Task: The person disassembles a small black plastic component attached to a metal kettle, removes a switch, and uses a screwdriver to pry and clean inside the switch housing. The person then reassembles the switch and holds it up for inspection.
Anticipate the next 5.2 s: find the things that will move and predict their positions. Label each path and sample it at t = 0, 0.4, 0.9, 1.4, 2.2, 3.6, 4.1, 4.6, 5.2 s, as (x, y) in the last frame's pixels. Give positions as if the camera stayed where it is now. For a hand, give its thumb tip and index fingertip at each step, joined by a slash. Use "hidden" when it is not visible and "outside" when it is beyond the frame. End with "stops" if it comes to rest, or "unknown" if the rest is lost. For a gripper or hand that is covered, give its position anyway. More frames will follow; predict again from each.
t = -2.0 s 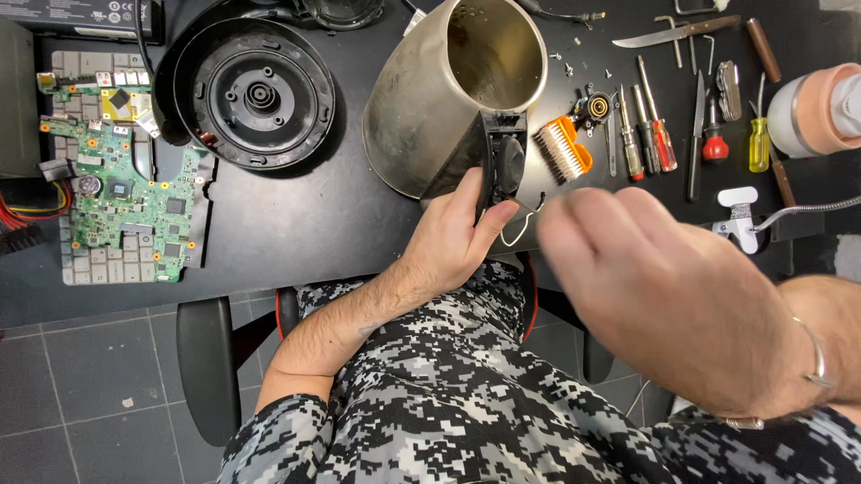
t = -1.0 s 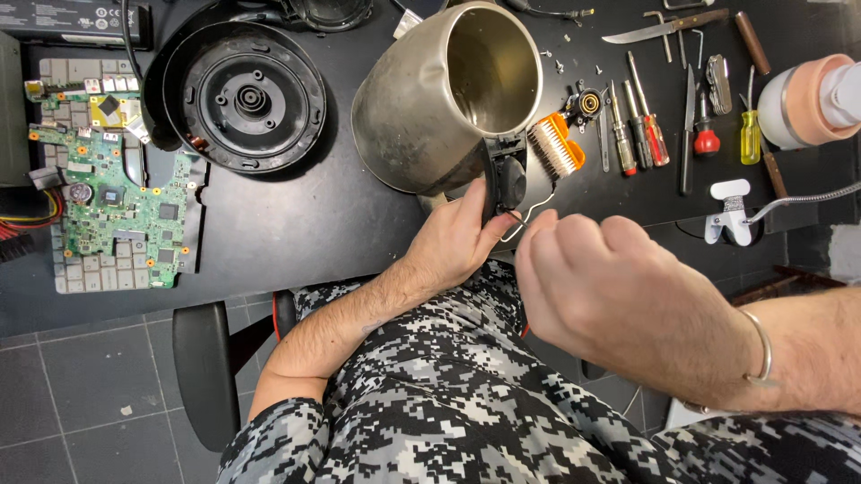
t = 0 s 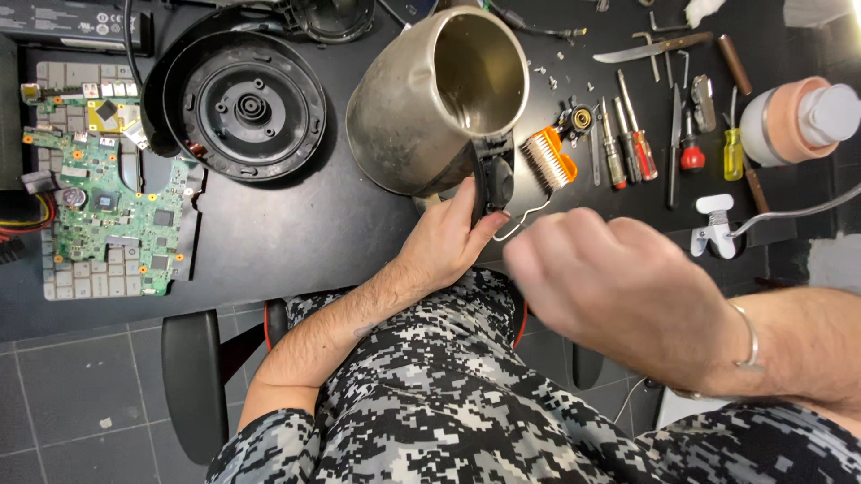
stainless steel kettle: (439, 105) (436, 104) (438, 102) (439, 100) (440, 96) (446, 87) (444, 85) (446, 86) (455, 90)
blue and yellow screwdriver: (514, 221) (528, 220) (529, 212) (526, 208) (564, 198) (581, 201) (581, 196) (594, 199) (618, 210)
black oval switch cap: (499, 181) (496, 177) (498, 177) (494, 171) (486, 157) (475, 155) (472, 152) (475, 153) (479, 153)
left hand: (502, 214)/(490, 190) (499, 210)/(490, 191) (500, 209)/(490, 186) (497, 205)/(480, 198) (495, 204)/(487, 193) (490, 187)/(475, 182) (486, 185)/(473, 181) (490, 186)/(475, 180) (493, 186)/(484, 185)
right hand: (558, 223)/(572, 261) (519, 240)/(584, 275) (571, 211)/(576, 263) (572, 218)/(565, 247) (604, 194)/(570, 210) (548, 247)/(571, 195) (559, 233)/(567, 207) (597, 220)/(566, 212) (592, 231)/(573, 217)

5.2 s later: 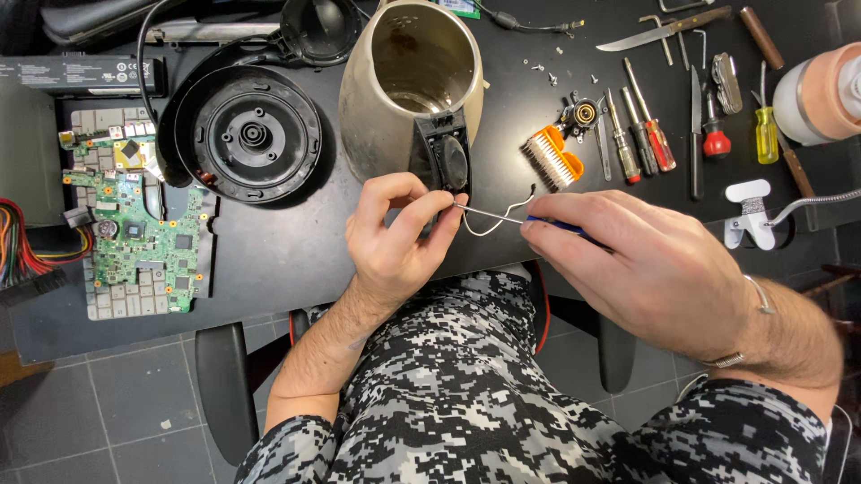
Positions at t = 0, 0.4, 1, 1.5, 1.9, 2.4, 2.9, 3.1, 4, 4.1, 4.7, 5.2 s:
blue and yellow screwdriver: (538, 223) (569, 223) (511, 159) (504, 155) (511, 151) stops
black oval switch cap: (453, 164) (453, 164) (453, 164) (453, 164) (461, 171) (456, 165) (459, 171) (462, 171) (507, 199) (511, 202) (531, 199) (544, 124)
left hand: (458, 197)/(448, 197) (425, 212)/(419, 200) (356, 228)/(356, 221) (354, 226)/(356, 220) (350, 219)/(360, 214) (409, 226)/(388, 191) (442, 235)/(437, 203) (441, 235)/(439, 202) (439, 231)/(441, 202) stops
right hand: (551, 238)/(531, 225) (571, 246)/(563, 232) (511, 169)/(508, 151) (504, 168)/(504, 150) (461, 205)/(470, 152) (443, 186)/(451, 137) (449, 186)/(459, 143) (450, 186)/(456, 142) (499, 233)/(507, 172) (503, 234)/(509, 177) (539, 231)/(525, 172) (543, 142)/(553, 103)

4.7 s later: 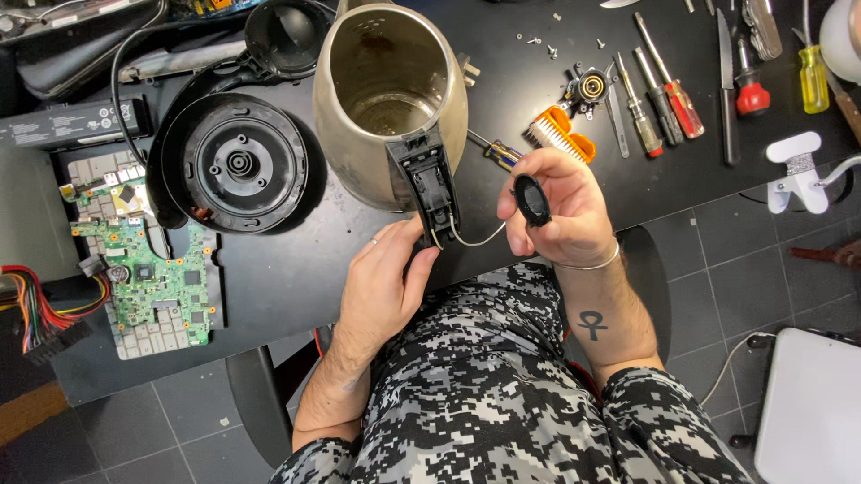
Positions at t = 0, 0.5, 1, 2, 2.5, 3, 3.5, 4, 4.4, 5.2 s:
stainless steel kettle: (391, 113) (391, 112) (404, 113) (415, 116) (417, 117) (414, 115) (414, 115) (415, 116) (413, 116) (419, 138)
black oval switch cap: (531, 200) (542, 108) (515, 119) stops
black switch with white wires: (432, 191) (431, 190) (443, 192) (443, 197) (442, 199) (447, 198) (443, 197) (441, 201) (445, 199) (455, 223)
left hand: (432, 249)/(432, 215) (430, 245)/(438, 212) (431, 249)/(434, 213) (436, 249)/(447, 216) (437, 251)/(448, 220) (435, 251)/(449, 219) (434, 249)/(449, 219) (435, 251)/(449, 221) (434, 250)/(449, 220) (439, 262)/(449, 230)
right hand: (542, 236)/(523, 169) (543, 128)/(549, 84) (532, 151)/(527, 107) (445, 219)/(452, 182) (441, 217)/(447, 180) (459, 226)/(462, 230) (459, 223)/(459, 223) (435, 225)/(445, 183) (447, 225)/(452, 216) (450, 251)/(455, 224)

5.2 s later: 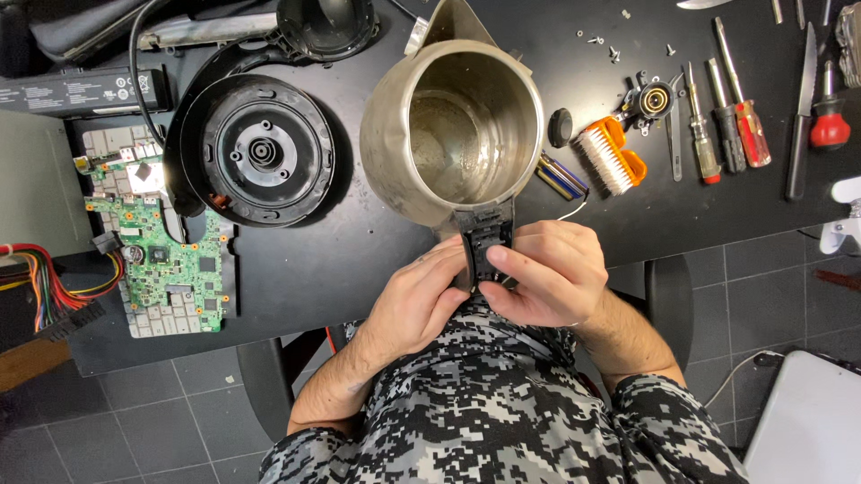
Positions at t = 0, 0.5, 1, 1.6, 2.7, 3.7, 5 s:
black switch with white wires: (490, 255) (490, 252) (491, 250) (495, 249) (468, 212) (492, 223) (481, 214)
left hand: (465, 289)/(478, 252) (461, 293)/(478, 258) (465, 287)/(473, 257) (471, 290)/(480, 255) (468, 273)/(487, 251) (485, 270)/(518, 237) (466, 261)/(503, 236)
right hand: (481, 285)/(489, 257) (495, 275)/(525, 239) (484, 269)/(489, 276) (491, 241)/(513, 284) (514, 262)/(523, 256) (518, 255)/(523, 282) (508, 254)/(513, 278)

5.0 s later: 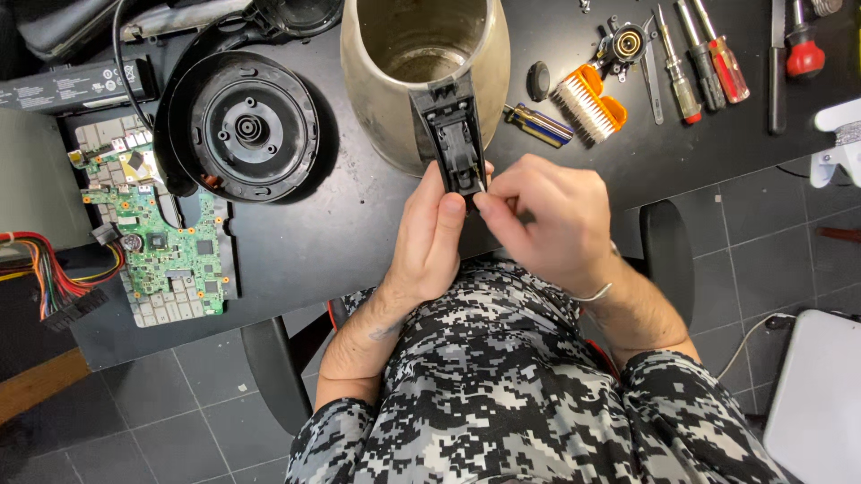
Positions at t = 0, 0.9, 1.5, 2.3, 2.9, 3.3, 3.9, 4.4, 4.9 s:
black switch with white wires: (459, 148) (469, 140) (464, 138) (471, 141) (474, 148) (476, 150) (479, 163) (505, 182) (527, 203)
left hand: (447, 191)/(483, 168) (453, 182)/(490, 154) (452, 181)/(496, 155) (470, 196)/(492, 147) (459, 196)/(497, 150) (462, 195)/(499, 170) (458, 192)/(501, 148) (459, 191)/(498, 144) (478, 195)/(497, 152)
right hand: (490, 186)/(497, 209) (491, 185)/(504, 207) (480, 149)/(502, 120) (474, 146)/(481, 118) (482, 154)/(483, 137) (482, 156)/(487, 119) (477, 180)/(484, 129) (500, 209)/(513, 159) (527, 221)/(541, 176)

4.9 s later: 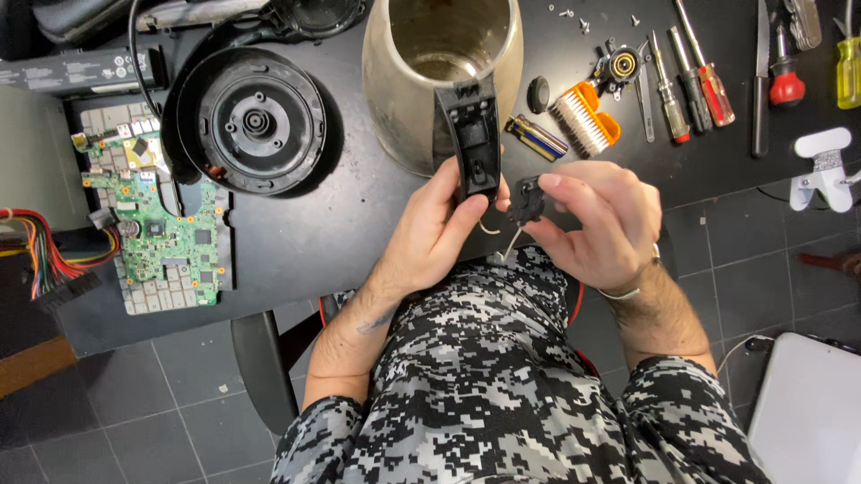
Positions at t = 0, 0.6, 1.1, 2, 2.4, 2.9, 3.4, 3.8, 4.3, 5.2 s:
stainless steel kettle: (443, 77) (432, 108) (425, 95) (435, 79) (433, 77) (427, 115) stops
black switch with white wires: (526, 200) (534, 216) (578, 175) (545, 192) (551, 202) (540, 232) (498, 281) (483, 295) (485, 289) (471, 273)
left hand: (479, 192)/(499, 151) (461, 169)/(481, 125) (434, 165)/(455, 131) (446, 182)/(439, 137) (438, 197)/(421, 143) (506, 280)/(500, 228) (473, 291)/(492, 288) (465, 301)/(467, 302) (463, 297)/(469, 301) (484, 287)/(469, 244)
right hand: (526, 217)/(541, 175) (533, 236)/(557, 199) (574, 179)/(603, 152) (548, 211)/(564, 165) (547, 218)/(555, 172) (533, 248)/(550, 210) (496, 273)/(518, 264) (490, 279)/(500, 269) (508, 257)/(509, 276) (502, 261)/(499, 276)

